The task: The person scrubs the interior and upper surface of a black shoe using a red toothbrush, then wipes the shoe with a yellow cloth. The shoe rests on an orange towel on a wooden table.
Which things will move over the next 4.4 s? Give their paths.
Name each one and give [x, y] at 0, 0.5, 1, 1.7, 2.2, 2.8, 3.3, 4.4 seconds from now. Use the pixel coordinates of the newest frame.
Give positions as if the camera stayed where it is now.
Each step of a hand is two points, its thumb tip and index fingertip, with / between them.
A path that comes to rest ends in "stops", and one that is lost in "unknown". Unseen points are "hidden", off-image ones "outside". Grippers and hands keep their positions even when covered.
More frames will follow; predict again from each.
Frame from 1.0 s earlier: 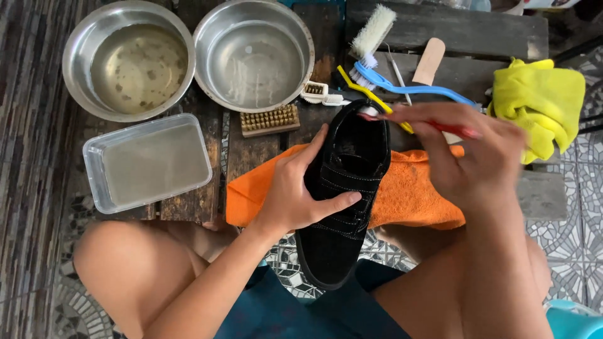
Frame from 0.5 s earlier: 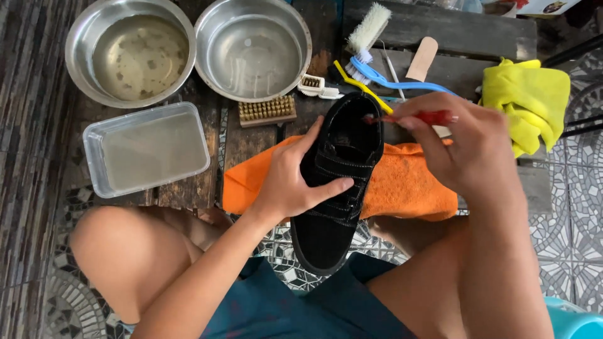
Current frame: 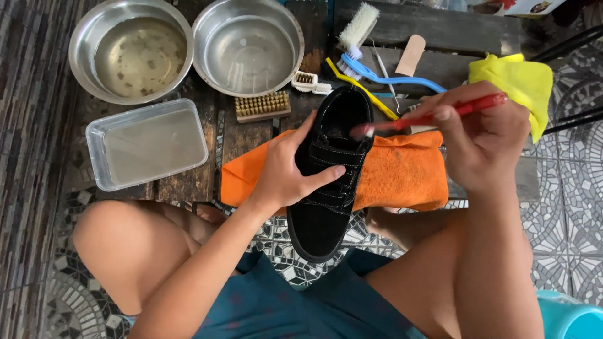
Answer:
red toothbrush: [429, 116] [432, 102] [450, 97] [406, 152] [387, 169] stops
yellow cloth: [516, 87] [516, 87] [516, 87] [516, 87] [516, 87] [495, 79] [408, 107] [409, 97]
left hand: [341, 169]/[317, 108] [342, 170]/[320, 109] [343, 171]/[325, 108] [349, 175]/[326, 111] [348, 169]/[334, 112] [345, 169]/[329, 108] [340, 170]/[319, 107] [340, 172]/[316, 109]
right hand: [438, 102]/[435, 111] [439, 86]/[438, 93] [472, 74]/[464, 82] [451, 110]/[447, 144] [524, 130]/[529, 142] [591, 64]/[567, 38] [408, 138]/[374, 117] [377, 185]/[396, 144]

